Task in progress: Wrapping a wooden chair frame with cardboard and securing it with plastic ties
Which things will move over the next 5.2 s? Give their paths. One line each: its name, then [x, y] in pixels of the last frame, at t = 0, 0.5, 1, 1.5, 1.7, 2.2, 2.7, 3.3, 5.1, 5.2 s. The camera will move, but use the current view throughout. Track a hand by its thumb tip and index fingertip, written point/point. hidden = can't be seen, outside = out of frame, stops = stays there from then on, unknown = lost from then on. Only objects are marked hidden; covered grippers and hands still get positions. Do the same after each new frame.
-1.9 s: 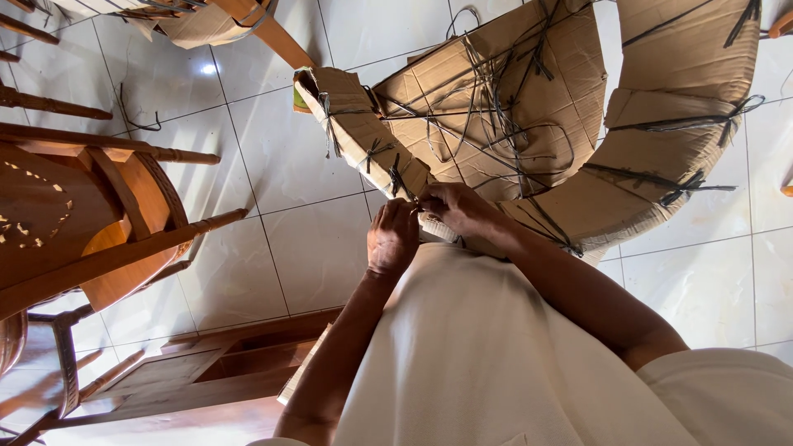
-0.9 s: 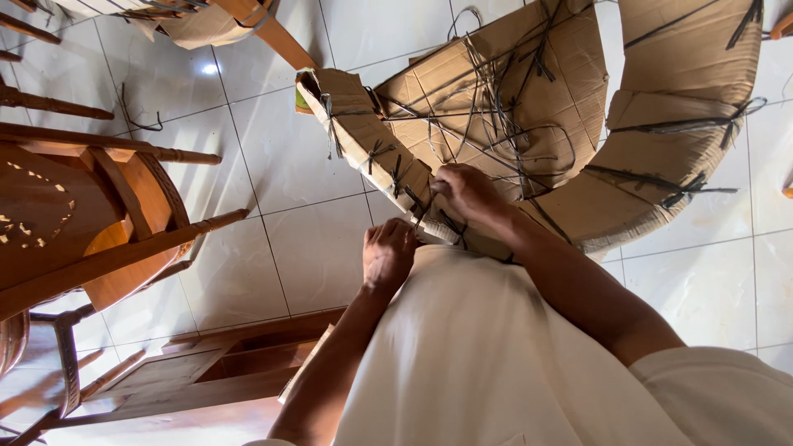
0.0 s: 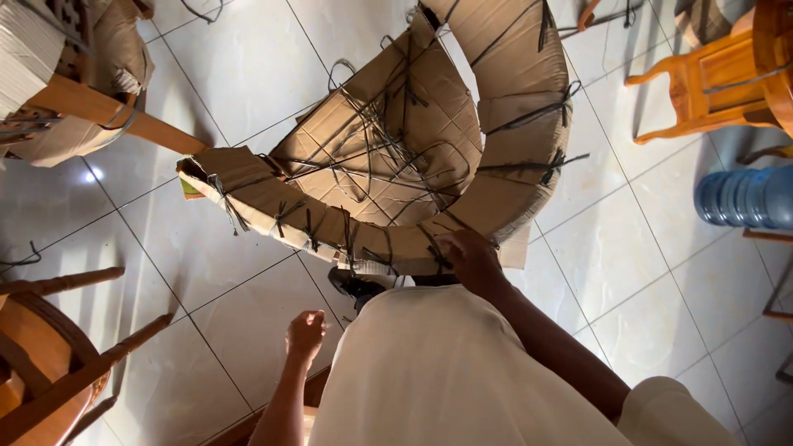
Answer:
dark plastic tie: hidden hidden [374, 175] [374, 175] [366, 179] [383, 194] [416, 205] [448, 278] [639, 134] [634, 129]
left hand: [320, 314]/[320, 316] [311, 226]/[289, 255] [305, 228]/[279, 233] [303, 229]/[278, 234] [303, 228]/[276, 235] [300, 231]/[279, 240] [291, 229]/[280, 241] [480, 286]/[470, 281] [451, 230]/[444, 229] [484, 215]/[479, 201]
right hand: [447, 245]/[436, 240] [462, 238]/[453, 235] [430, 197]/[425, 196] [396, 204]/[393, 203] [393, 202]/[392, 202] [403, 211]/[400, 205] [451, 233]/[425, 219] [478, 285]/[466, 279] outside [756, 24]/[747, 6]

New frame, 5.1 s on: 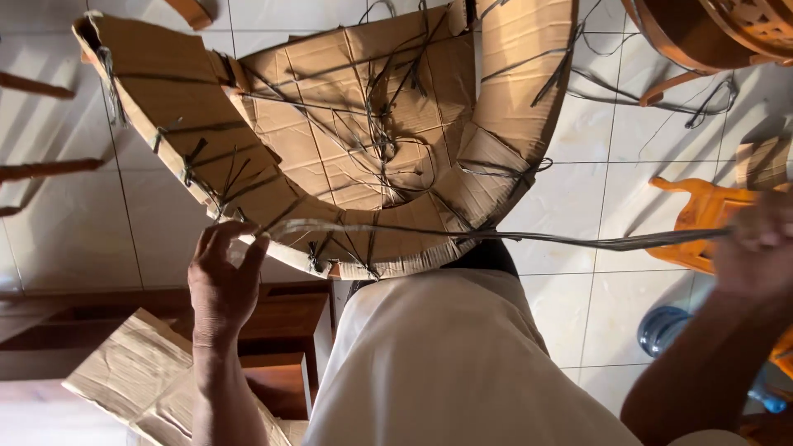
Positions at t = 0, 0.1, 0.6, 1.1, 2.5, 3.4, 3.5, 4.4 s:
dark plastic tie: [508, 235] [523, 225] [432, 221] [474, 160] outside [396, 115] [398, 120] hidden
left hand: [268, 240]/[261, 235] [298, 241]/[293, 226] [451, 259]/[447, 255] [506, 202]/[510, 204] [453, 174]/[465, 189] [435, 179]/[432, 173] [445, 183]/[443, 178] [445, 165]/[446, 166]
right hand: [780, 197]/[773, 194] [663, 183]/[665, 159] [446, 242]/[417, 217] [486, 187]/[463, 171] outside [396, 109]/[401, 109] [396, 113]/[401, 114] [369, 126]/[393, 115]

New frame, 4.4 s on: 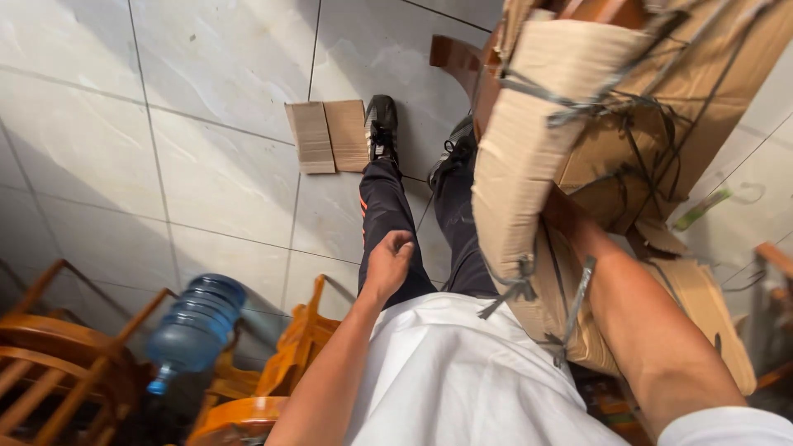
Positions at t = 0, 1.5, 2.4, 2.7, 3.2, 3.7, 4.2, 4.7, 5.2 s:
dark plastic tie: hidden [386, 326] [408, 339] [406, 336] [388, 328] [384, 369] [390, 353] [397, 323] [416, 313]
left hand: [412, 246]/[412, 237] [365, 334]/[380, 329] [406, 341]/[403, 332] [398, 319]/[389, 328] [385, 297]/[391, 309] [401, 393]/[385, 352] [381, 363]/[371, 361] [358, 353]/[342, 351] [379, 383]/[371, 377]
right hand: [513, 157]/[509, 181] [407, 312]/[410, 324] [416, 353]/[412, 352] [422, 345]/[419, 347] [399, 349]/[389, 349] [397, 365]/[413, 367] [390, 357]/[420, 354] [477, 264]/[462, 278] [471, 247]/[462, 260]

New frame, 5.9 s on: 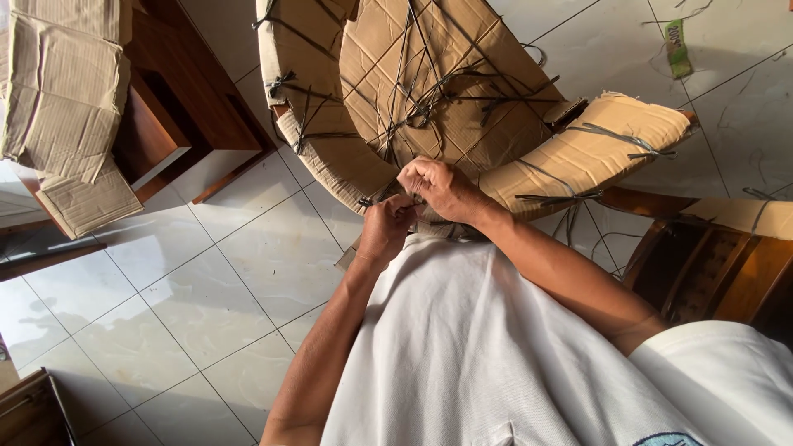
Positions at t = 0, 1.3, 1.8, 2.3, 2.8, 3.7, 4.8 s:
dark plastic tie: [413, 198] [417, 201] [419, 212] [425, 208] [430, 207] [424, 228] [424, 228]
left hand: [419, 214]/[419, 209] [422, 216]/[406, 193] [417, 223]/[406, 195] [420, 216]/[422, 210] [423, 219]/[421, 215] [389, 213]/[377, 191] [332, 168]/[302, 164]
right hand: [400, 180]/[411, 195] [421, 208]/[421, 201] [426, 215]/[426, 215] [427, 210]/[427, 214] [430, 208]/[430, 210] [440, 197]/[436, 198] [377, 138]/[373, 133]

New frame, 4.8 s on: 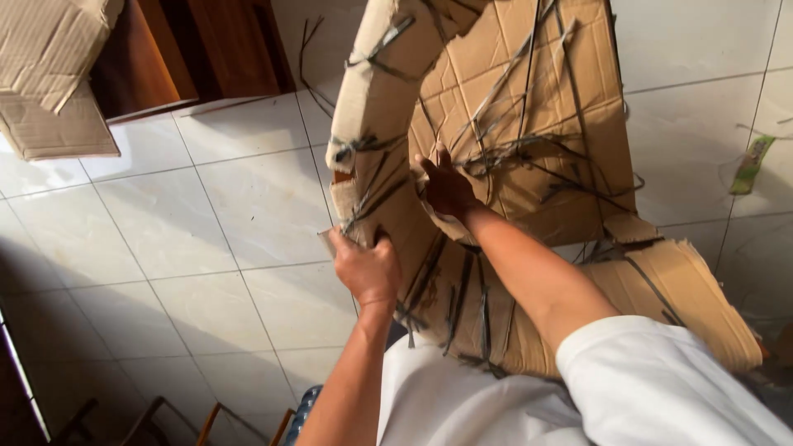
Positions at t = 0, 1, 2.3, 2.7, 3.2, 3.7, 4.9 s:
dark plastic tie: [436, 142] [677, 354] outside outside outside [701, 428] outside
left hand: [381, 237]/[346, 225] [412, 287]/[362, 268] outside [462, 425]/[483, 431] outside [308, 406]/[339, 421] outside
right hand: [433, 188]/[428, 180] outside/[661, 371] outside outside outside outside outside

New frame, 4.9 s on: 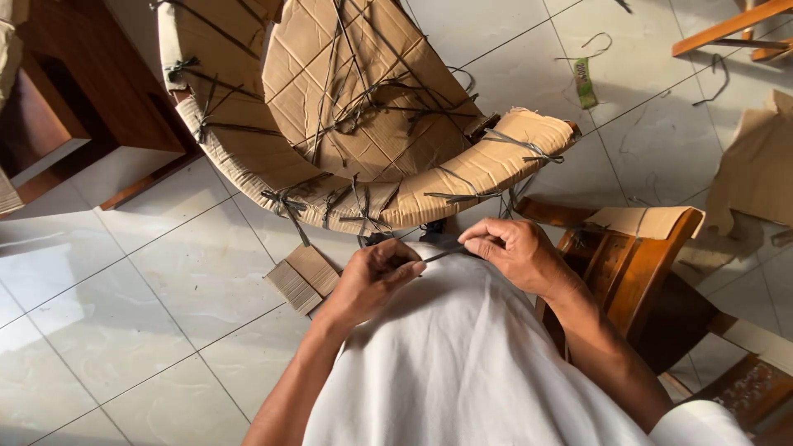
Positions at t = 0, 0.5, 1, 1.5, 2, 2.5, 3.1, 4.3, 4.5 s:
dark plastic tie: [442, 254] [382, 193] [366, 71] [356, 108] hidden hidden [363, 196] [339, 137] [335, 128]
left hand: [421, 271]/[420, 267] [347, 235]/[344, 245] [326, 265]/[337, 268] [359, 261]/[368, 261] [365, 246]/[371, 246] [407, 166]/[382, 145] [351, 213]/[364, 219] [350, 147]/[347, 134] [342, 139]/[342, 129]
right hand: [466, 242]/[463, 245] [422, 152]/[426, 156] [391, 30]/[392, 33] [364, 92]/[368, 91] [439, 113]/[438, 118] [440, 130]/[442, 132] [402, 93]/[412, 100] [338, 134]/[346, 137] [330, 114]/[333, 121]

